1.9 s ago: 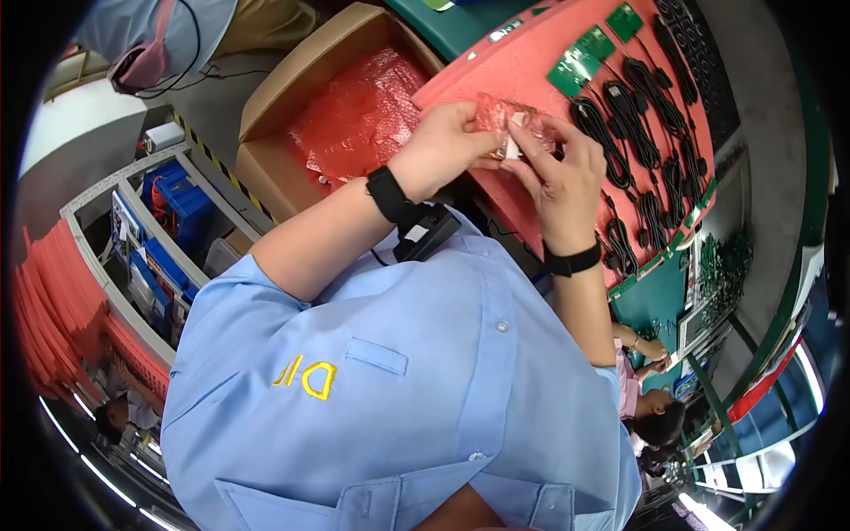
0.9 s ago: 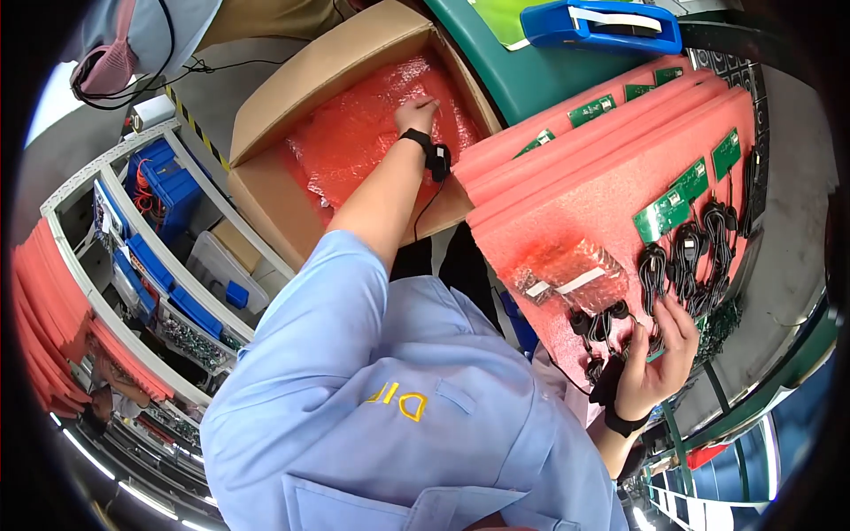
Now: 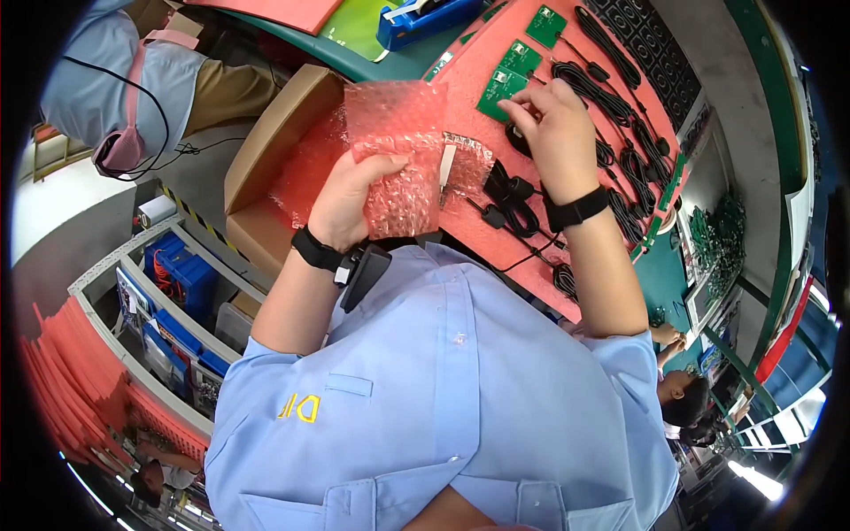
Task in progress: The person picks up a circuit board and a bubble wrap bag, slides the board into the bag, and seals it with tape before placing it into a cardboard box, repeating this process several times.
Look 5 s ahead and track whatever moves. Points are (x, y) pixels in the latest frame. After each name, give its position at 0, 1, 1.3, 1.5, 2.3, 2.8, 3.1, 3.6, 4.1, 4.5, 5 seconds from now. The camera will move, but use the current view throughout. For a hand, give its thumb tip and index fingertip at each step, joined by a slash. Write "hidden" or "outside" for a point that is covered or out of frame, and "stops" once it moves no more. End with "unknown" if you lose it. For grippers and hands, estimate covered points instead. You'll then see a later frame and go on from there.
green circuit board with cable: (502, 94) (491, 148) (499, 139) (499, 154) (498, 168) (466, 138) (457, 136) (487, 150) (474, 161) (495, 149) (502, 138)
pink bubble wrap bag: (396, 157) (488, 167) (489, 151) (489, 155) (498, 168) (470, 140) (460, 137) (487, 150) (474, 161) (496, 149) (502, 138)
strip of white tape: hidden hidden hidden hidden hidden hidden (631, 237) (626, 219) (567, 180) (510, 148) (504, 136)
left hand: (407, 169)/(420, 142) (486, 144)/(506, 142) (489, 149)/(509, 131) (500, 169)/(510, 137) (493, 155)/(493, 137) (467, 130)/(472, 124) (456, 124)/(461, 117) (484, 150)/(489, 138) (471, 157)/(483, 145) (453, 152)/(450, 135) (365, 153)/(355, 157)
right hand: (507, 118)/(516, 111) (536, 167)/(544, 154) (510, 167)/(524, 131) (522, 138)/(526, 130) (542, 160)/(539, 152) (646, 233)/(637, 234) (621, 246)/(617, 246) (618, 230)/(622, 205) (498, 170)/(513, 135) (498, 172)/(506, 146) (534, 133)/(545, 106)

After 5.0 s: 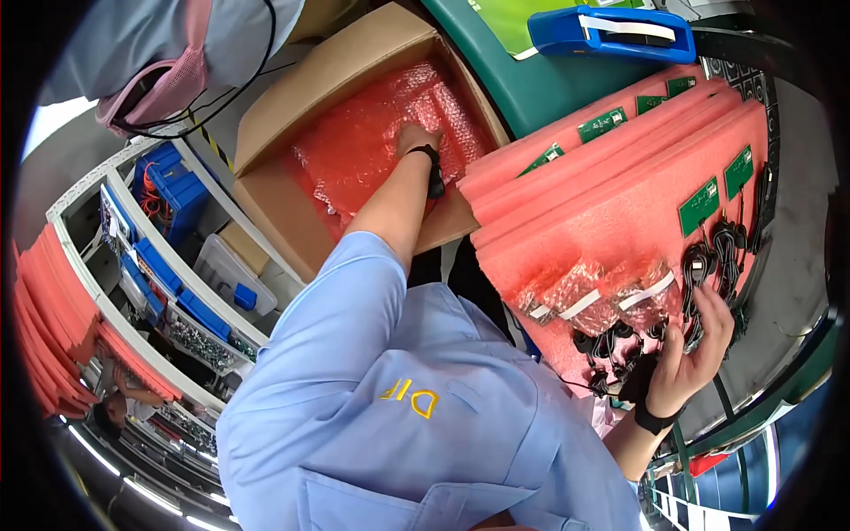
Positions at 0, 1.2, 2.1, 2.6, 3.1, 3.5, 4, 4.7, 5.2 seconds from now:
green circuit board with cable: (699, 207) (644, 290) (656, 267) (655, 300) (655, 267) (649, 240) (660, 254) (657, 271) (657, 283)
pink bubble wrap bag: (428, 122) (660, 296) (673, 272) (662, 311) (658, 272) (650, 242) (662, 257) (659, 276) (657, 285)
strip of white tape: hidden hidden hidden hidden hidden hidden (626, 322) (657, 274) (662, 292)
left hand: (425, 131)/(412, 132) (679, 306)/(693, 291) (677, 308)/(685, 282) (680, 329)/(684, 331) (674, 290)/(682, 266) (667, 260)/(670, 244) (674, 285)/(679, 259) (662, 316)/(673, 293) (642, 301)/(653, 285)
right hand: (676, 319)/(700, 295) (673, 345)/(682, 343) (653, 336)/(676, 325) (678, 316)/(690, 309) (716, 361)/(721, 352) (665, 324)/(655, 317) (629, 330)/(628, 335) (662, 309)/(691, 289) (637, 331)/(681, 280)

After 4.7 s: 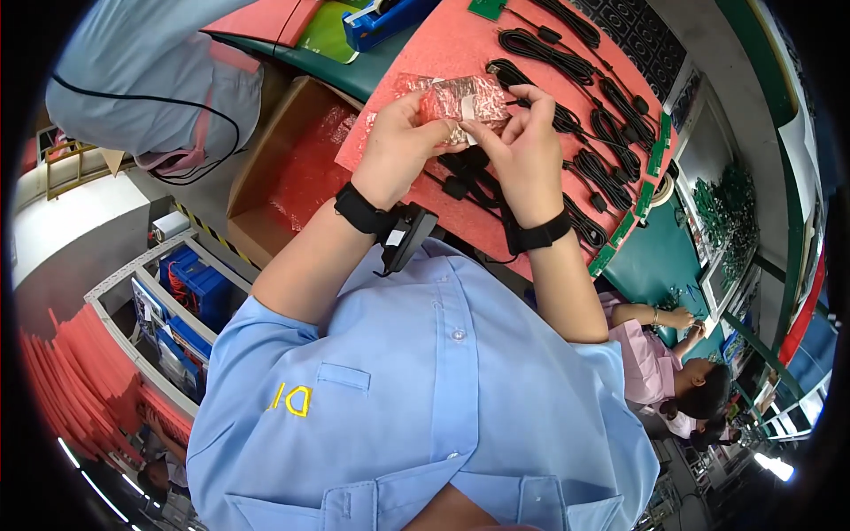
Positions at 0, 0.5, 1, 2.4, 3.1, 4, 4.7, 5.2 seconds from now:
pink bubble wrap bag: (462, 106) (465, 114) (445, 93) stops
green circuit board with cable: (487, 7) (487, 7) (487, 7) (550, 80) (482, 70) (491, 89) (443, 65) (444, 68)
pink bubble wrap bag: hidden hidden (322, 163) (476, 51) (486, 80) (494, 88) (452, 67) (451, 70)
strip of white tape: (467, 109) (473, 114) (450, 95) stops
left hand: (455, 117)/(461, 100) (454, 130)/(462, 116) (314, 162)/(309, 161) (467, 37)/(480, 29) (481, 59)/(502, 61) (482, 60)/(503, 60) (442, 56)/(451, 56) (441, 64)/(446, 55)
right hand: (485, 125)/(508, 95) (463, 151)/(451, 86) (463, 98)/(469, 47) (569, 85)/(570, 77) (541, 77)/(540, 68) (524, 92)/(504, 75) (645, 208)/(635, 211) (626, 233)/(626, 235)

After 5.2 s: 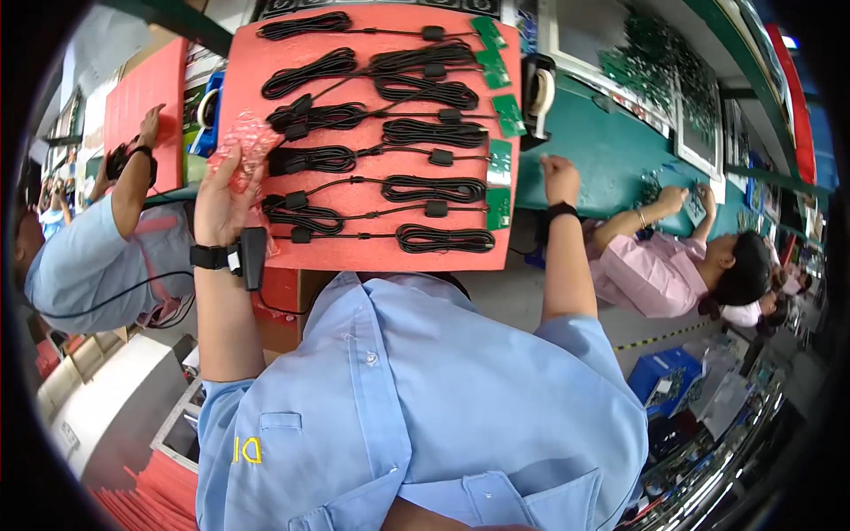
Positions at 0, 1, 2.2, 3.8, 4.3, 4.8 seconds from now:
green circuit board with cable: (246, 149) (268, 168) (221, 155) hidden hidden hidden
pink bubble wrap bag: (246, 149) (289, 155) (253, 129) stops
pink bubble wrap bag: hidden hidden (276, 223) (367, 246) (388, 250) (371, 255)
strip of white tape: (543, 158) (277, 162) (222, 156) hidden hidden hidden
left hand: (233, 153)/(236, 141) (274, 172)/(280, 161) (292, 228)/(292, 220) (358, 235)/(345, 218) (386, 251)/(368, 228) (364, 262)/(363, 237)
right hand: (547, 155)/(552, 156) (291, 181)/(246, 145) (165, 438)/(109, 417) unknown

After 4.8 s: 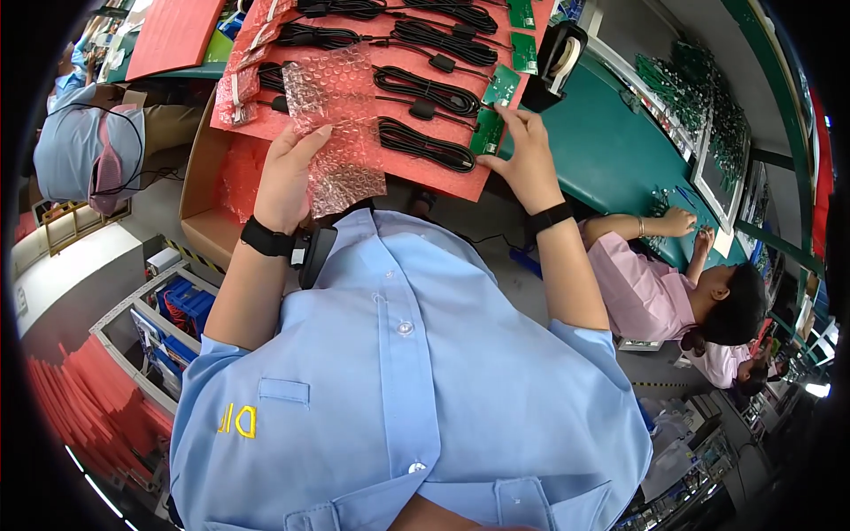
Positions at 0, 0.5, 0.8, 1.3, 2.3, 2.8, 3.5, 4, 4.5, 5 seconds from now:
green circuit board with cable: (487, 131) (486, 99) (477, 152) (482, 155) (479, 161) (492, 149) (490, 143) (494, 154) stops
pink bubble wrap bag: (335, 129) (451, 179) (470, 170) (487, 148) (478, 162) (491, 150) (490, 143) (496, 154) stops
strip of white tape: hidden hidden hidden hidden hidden (543, 112) (495, 144) (498, 156) stops
left hand: (324, 131)/(333, 111) (450, 169)/(474, 156) (457, 152)/(484, 146) (471, 150)/(494, 154) (465, 143)/(482, 149) (477, 138)/(491, 144) (479, 141)/(490, 139) (487, 165)/(492, 161) (253, 144)/(252, 144) (294, 135)/(291, 138)
right hand: (488, 146)/(506, 113) (489, 132)/(504, 75) (485, 184)/(490, 126) (504, 200)/(492, 174) (572, 86)/(568, 86) (546, 109)/(547, 113) (508, 155)/(538, 123) (498, 179)/(496, 122) (549, 144)/(555, 122) (538, 144)/(543, 137)

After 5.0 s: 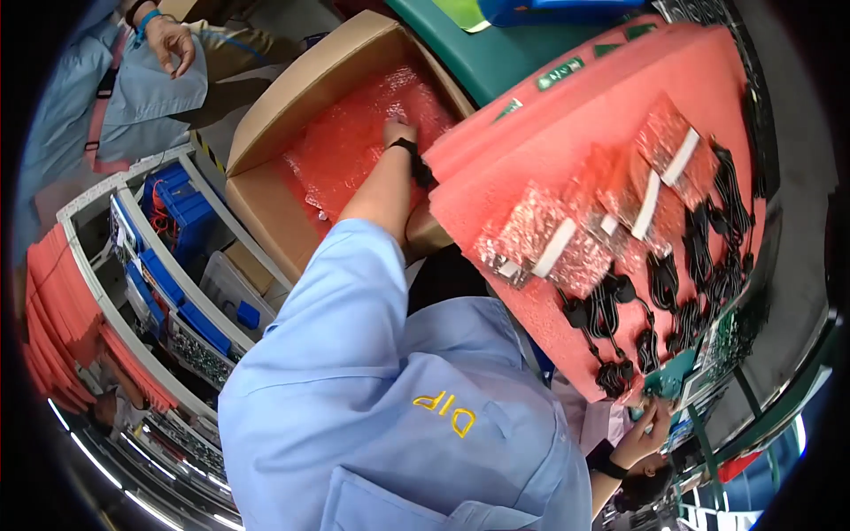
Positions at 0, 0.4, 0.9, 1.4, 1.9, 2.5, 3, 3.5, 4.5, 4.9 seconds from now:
green circuit board with cable: (672, 353) (672, 353) (699, 367) (668, 395) (653, 381) (656, 379) (644, 388) (656, 390) (654, 382) (660, 388)
pink bubble wrap bag: (398, 113) (301, 127) (607, 395) (625, 396) (639, 389) (652, 382) (644, 389) (657, 392) (654, 382) (660, 385)
strip of white tape: hidden hidden hidden hidden hidden hidden hidden (681, 308) (661, 390) (660, 386)
left hand: (411, 124)/(402, 123) (287, 121)/(287, 92) (627, 393)/(636, 382) (655, 381)/(662, 373) (654, 380)/(656, 379) (655, 385)/(660, 382) (656, 383)/(654, 382) (663, 384)/(662, 386) (652, 374)/(654, 369) (656, 394)/(658, 381)
right hand: (654, 404)/(658, 397) (659, 361)/(677, 352) (681, 381)/(710, 356) (657, 413)/(680, 380) (660, 411)/(692, 390) (657, 379)/(667, 371) (648, 392)/(647, 389) (680, 318)/(673, 308) (650, 388)/(690, 392) (642, 390)/(685, 362)

